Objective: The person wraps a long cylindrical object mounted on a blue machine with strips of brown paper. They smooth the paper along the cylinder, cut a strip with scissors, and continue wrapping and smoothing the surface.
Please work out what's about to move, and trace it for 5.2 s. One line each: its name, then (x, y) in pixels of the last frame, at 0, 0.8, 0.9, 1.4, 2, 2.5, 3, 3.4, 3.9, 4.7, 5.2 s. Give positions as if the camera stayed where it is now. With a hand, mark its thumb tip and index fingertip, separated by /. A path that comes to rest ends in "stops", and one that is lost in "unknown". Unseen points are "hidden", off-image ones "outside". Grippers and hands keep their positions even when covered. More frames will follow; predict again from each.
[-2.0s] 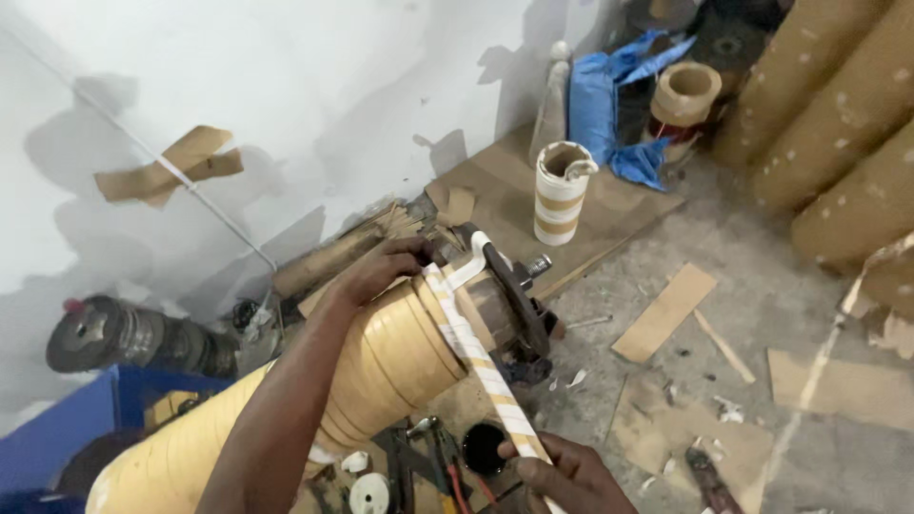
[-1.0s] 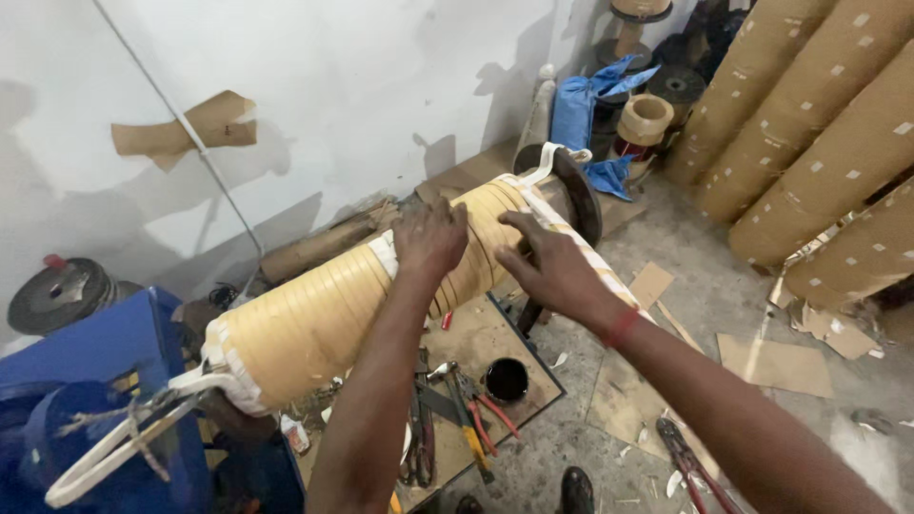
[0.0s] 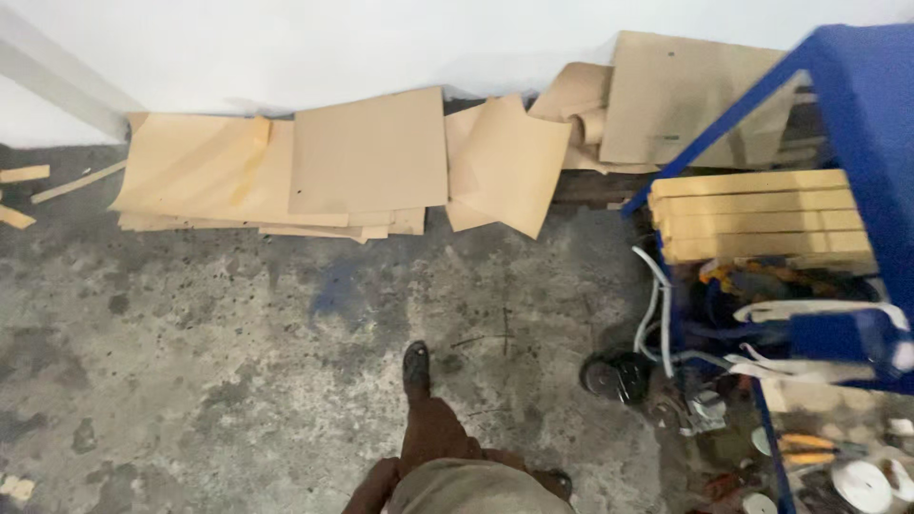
brown paper sheet: (511, 168) (511, 168) (511, 168) (513, 190) (569, 293) (659, 513) outside outside outside outside outside
left hand: (403, 477)/(397, 472) (376, 345)/(368, 347) (388, 329)/(380, 333) (409, 270)/(397, 283) (445, 233)/(443, 256) (583, 432)/(579, 439) outside outside outside outside outside

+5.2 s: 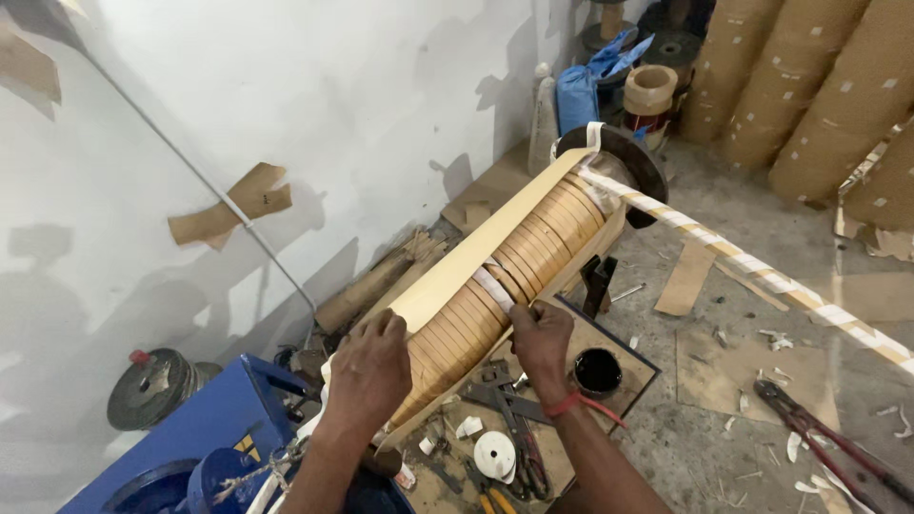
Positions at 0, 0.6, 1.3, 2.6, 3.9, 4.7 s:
brown paper sheet: (478, 307) (477, 329) (480, 329) (473, 323) (481, 316) (487, 300)
left hand: (395, 344)/(395, 329) (379, 342)/(377, 334) (462, 367)/(404, 297) (419, 358)/(380, 304) (409, 361)/(376, 313) (359, 305)/(362, 301)
right hand: (519, 305)/(518, 327) (509, 287)/(501, 310) (506, 272)/(509, 305) (501, 277)/(529, 235) (573, 262)/(571, 252) (453, 292)/(450, 283)

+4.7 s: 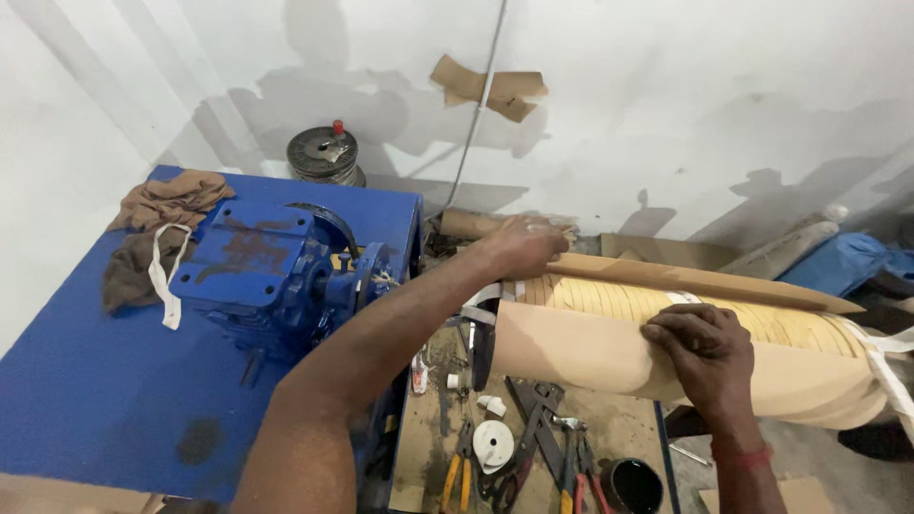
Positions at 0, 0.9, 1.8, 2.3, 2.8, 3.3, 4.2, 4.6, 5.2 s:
brown paper sheet: (664, 364) (632, 364) (669, 367) (656, 359) (647, 356) (651, 357) (640, 356) (658, 357) (640, 352)
left hand: (551, 258)/(554, 257) (557, 278)/(551, 264) (544, 270)/(531, 265) (585, 333)/(543, 281) (572, 319)/(535, 285) (656, 306)/(610, 265) (638, 302)/(612, 302) (671, 319)/(601, 292) (635, 293)/(601, 291)
right hand: (649, 331)/(654, 322) (651, 336)/(660, 335) (646, 333)/(655, 329) (648, 326)/(668, 312) (641, 306)/(660, 286) (655, 304)/(656, 290) (656, 293)/(652, 291) stops

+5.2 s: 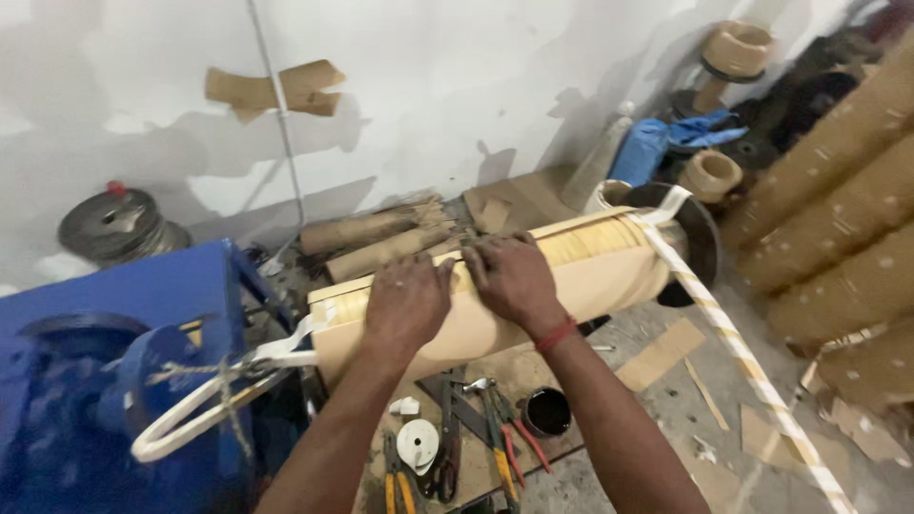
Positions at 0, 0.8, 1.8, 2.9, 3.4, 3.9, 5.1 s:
left hand: (452, 264)/(428, 272) (464, 281)/(417, 270) (403, 363)/(410, 238) (402, 373)/(410, 245) (409, 365)/(404, 244) (407, 363)/(401, 271) (400, 363)/(396, 269)
right hand: (465, 252)/(472, 256) (458, 260)/(466, 262) (625, 312)/(599, 311) (601, 379)/(584, 374) (630, 232)/(621, 218) (580, 232)/(582, 216) (565, 219)/(554, 201)

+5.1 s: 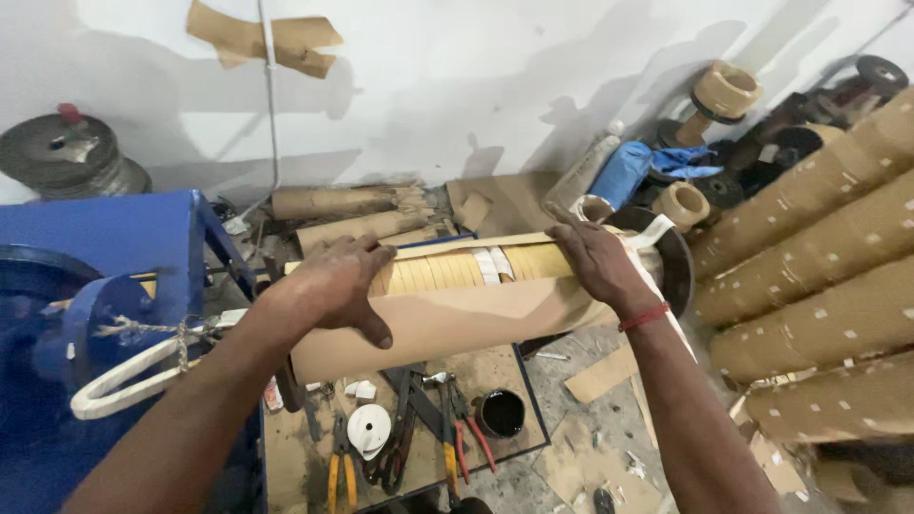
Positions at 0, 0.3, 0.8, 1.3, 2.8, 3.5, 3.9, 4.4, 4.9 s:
left hand: (380, 346)/(388, 252) (378, 346)/(386, 252) (379, 347)/(387, 253) (377, 358)/(384, 249) (378, 313)/(393, 241) (381, 318)/(394, 244) (370, 318)/(389, 242) (363, 323)/(380, 249) (361, 318)/(380, 244)
right hand: (560, 231)/(550, 211) (557, 229)/(547, 228) (556, 228)/(550, 223) (508, 444)/(518, 411) (412, 293)/(396, 274) (485, 285)/(472, 241) (514, 282)/(512, 247) (521, 277)/(502, 243) (495, 252)/(495, 237)

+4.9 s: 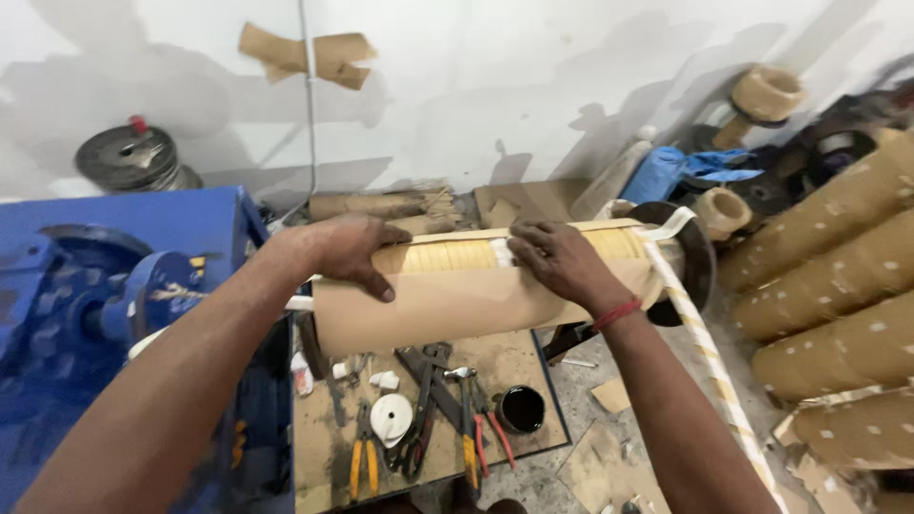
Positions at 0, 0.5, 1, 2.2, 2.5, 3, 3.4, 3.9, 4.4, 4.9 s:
left hand: (384, 303)/(404, 236) (386, 300)/(405, 239) (404, 295)/(449, 237) (398, 292)/(461, 242) (392, 294)/(454, 243) (404, 297)/(455, 245) (408, 296)/(440, 242) (402, 291)/(414, 198) (406, 282)/(406, 204) (404, 287)/(404, 215)
right hand: (513, 244)/(514, 231) (520, 248)/(518, 238) (528, 236)/(527, 216) (542, 229)/(551, 205) (578, 229)/(585, 204) (541, 229)/(553, 210) (464, 247)/(467, 200) (449, 245)/(451, 192) (432, 247)/(431, 181) (495, 240)/(505, 195)

